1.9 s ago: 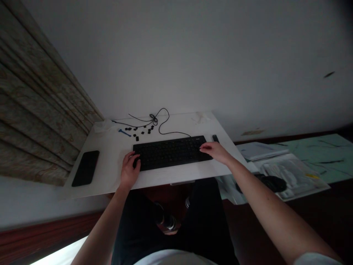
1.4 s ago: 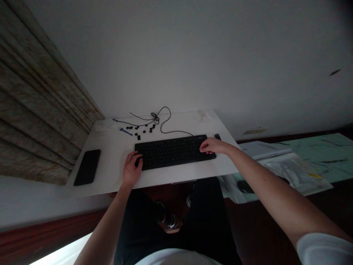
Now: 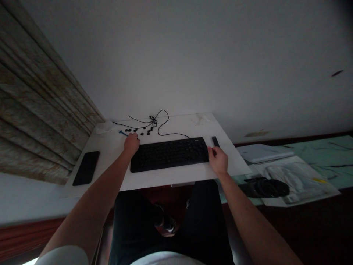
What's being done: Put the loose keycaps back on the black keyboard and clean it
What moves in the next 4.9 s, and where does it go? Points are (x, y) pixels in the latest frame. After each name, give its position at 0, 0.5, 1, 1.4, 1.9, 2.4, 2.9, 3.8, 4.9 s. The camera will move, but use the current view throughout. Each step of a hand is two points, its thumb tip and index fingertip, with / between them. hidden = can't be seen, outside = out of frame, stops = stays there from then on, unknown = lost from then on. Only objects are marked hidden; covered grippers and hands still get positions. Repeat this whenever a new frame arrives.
black keycap: (141, 139) (144, 138) (154, 151) (164, 160) (178, 166) (205, 154) (203, 151) (203, 151) hidden
left hand: (138, 140)/(139, 139) (143, 138)/(142, 136) (151, 152)/(149, 148) (161, 162)/(159, 157) (163, 166)/(164, 164) (135, 158)/(137, 157) (138, 158)/(139, 158) (138, 159)/(140, 157) (139, 141)/(140, 137)
right hand: (209, 147)/(209, 154) (210, 147)/(209, 153) (210, 148)/(209, 152) (168, 166)/(166, 158) (175, 168)/(178, 168) (203, 153)/(206, 153) (202, 152)/(203, 152) (201, 153)/(206, 151) (217, 144)/(218, 154)

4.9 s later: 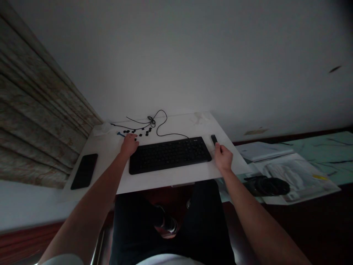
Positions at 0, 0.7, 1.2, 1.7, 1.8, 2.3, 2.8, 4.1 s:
black keycap: hidden hidden (153, 143) (165, 158) (170, 162) (181, 165) (197, 145) (197, 145)
left hand: (137, 142)/(138, 138) (136, 138)/(137, 139) (153, 145)/(151, 142) (163, 157)/(165, 155) (168, 161)/(169, 159) (169, 168)/(169, 165) (139, 162)/(139, 159) (139, 161)/(139, 159)
right hand: (216, 144)/(217, 154) (215, 144)/(215, 154) (214, 144)/(216, 154) (196, 151)/(194, 154) (181, 161)/(178, 157) (182, 166)/(181, 166) (196, 147)/(197, 148) (197, 148)/(200, 145)

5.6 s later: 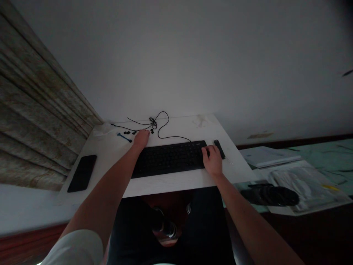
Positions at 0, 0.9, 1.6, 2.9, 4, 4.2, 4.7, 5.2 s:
black keycap: hidden (152, 152) (171, 172) (173, 172) (173, 173) (173, 173) (186, 166) (211, 157)
left hand: (148, 135)/(151, 135) (150, 153)/(150, 150) (171, 174)/(170, 170) (172, 173)/(171, 171) (171, 174)/(172, 172) (171, 174)/(171, 172) (161, 172)/(163, 170) (133, 165)/(133, 162)
right hand: (203, 149)/(203, 151) (205, 149)/(205, 151) (172, 175)/(170, 175) (174, 174)/(171, 170) (174, 176)/(172, 173) (174, 176)/(172, 173) (186, 169)/(185, 165) (211, 158)/(211, 156)

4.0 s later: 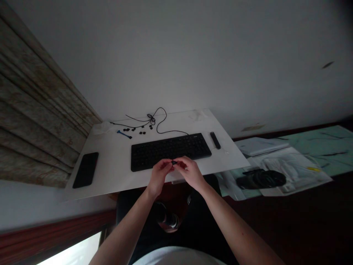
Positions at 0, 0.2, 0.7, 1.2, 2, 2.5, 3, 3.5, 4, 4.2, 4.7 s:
black keycap: (174, 162) (173, 162) (185, 156) (208, 148) (208, 147) (208, 148) (208, 147) (208, 147) (208, 147) (207, 147) (202, 149)
left hand: (172, 164)/(172, 162) (172, 164)/(172, 162) (162, 163)/(164, 161) (135, 159)/(135, 156) stops
right hand: (174, 165)/(172, 163) (174, 165)/(172, 163) (185, 158)/(184, 156) (207, 148)/(207, 146) (208, 148)/(207, 146) (208, 148)/(207, 146) (208, 149)/(207, 146) (208, 149)/(207, 146) (208, 149)/(207, 147) (208, 149)/(207, 147) (201, 150)/(201, 148)

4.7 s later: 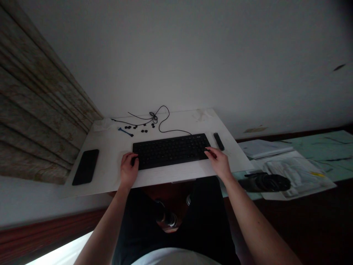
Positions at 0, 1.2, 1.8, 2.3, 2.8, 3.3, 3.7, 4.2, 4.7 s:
black keycap: (206, 149) (184, 156) (184, 157) (184, 157) (184, 157) (171, 148) (157, 146) stops
left hand: (136, 159)/(137, 157) (146, 165)/(148, 160) (142, 163)/(143, 155) (137, 161)/(137, 154) (137, 161)/(138, 155) (151, 165)/(151, 157) stops
right hand: (205, 151)/(204, 149) (183, 159)/(185, 155) (184, 159)/(185, 157) (184, 159)/(184, 156) (183, 160)/(186, 157) (170, 149)/(172, 150) (155, 147)/(156, 148) stops

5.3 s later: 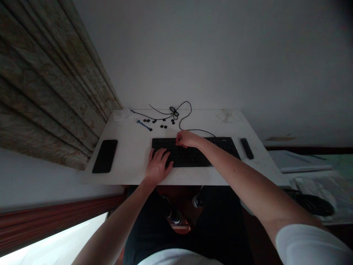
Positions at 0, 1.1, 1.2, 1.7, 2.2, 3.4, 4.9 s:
left hand: (171, 163)/(171, 154) (171, 162)/(171, 153) (171, 162)/(171, 154) (172, 162)/(171, 154) (171, 162)/(172, 154) (171, 163)/(171, 154) (168, 137)/(169, 129)
right hand: (176, 146)/(176, 145) (256, 147)/(252, 149) (256, 152)/(253, 155) (253, 151)/(250, 155) (197, 146)/(197, 147) (177, 137)/(178, 136) (218, 150)/(217, 149)

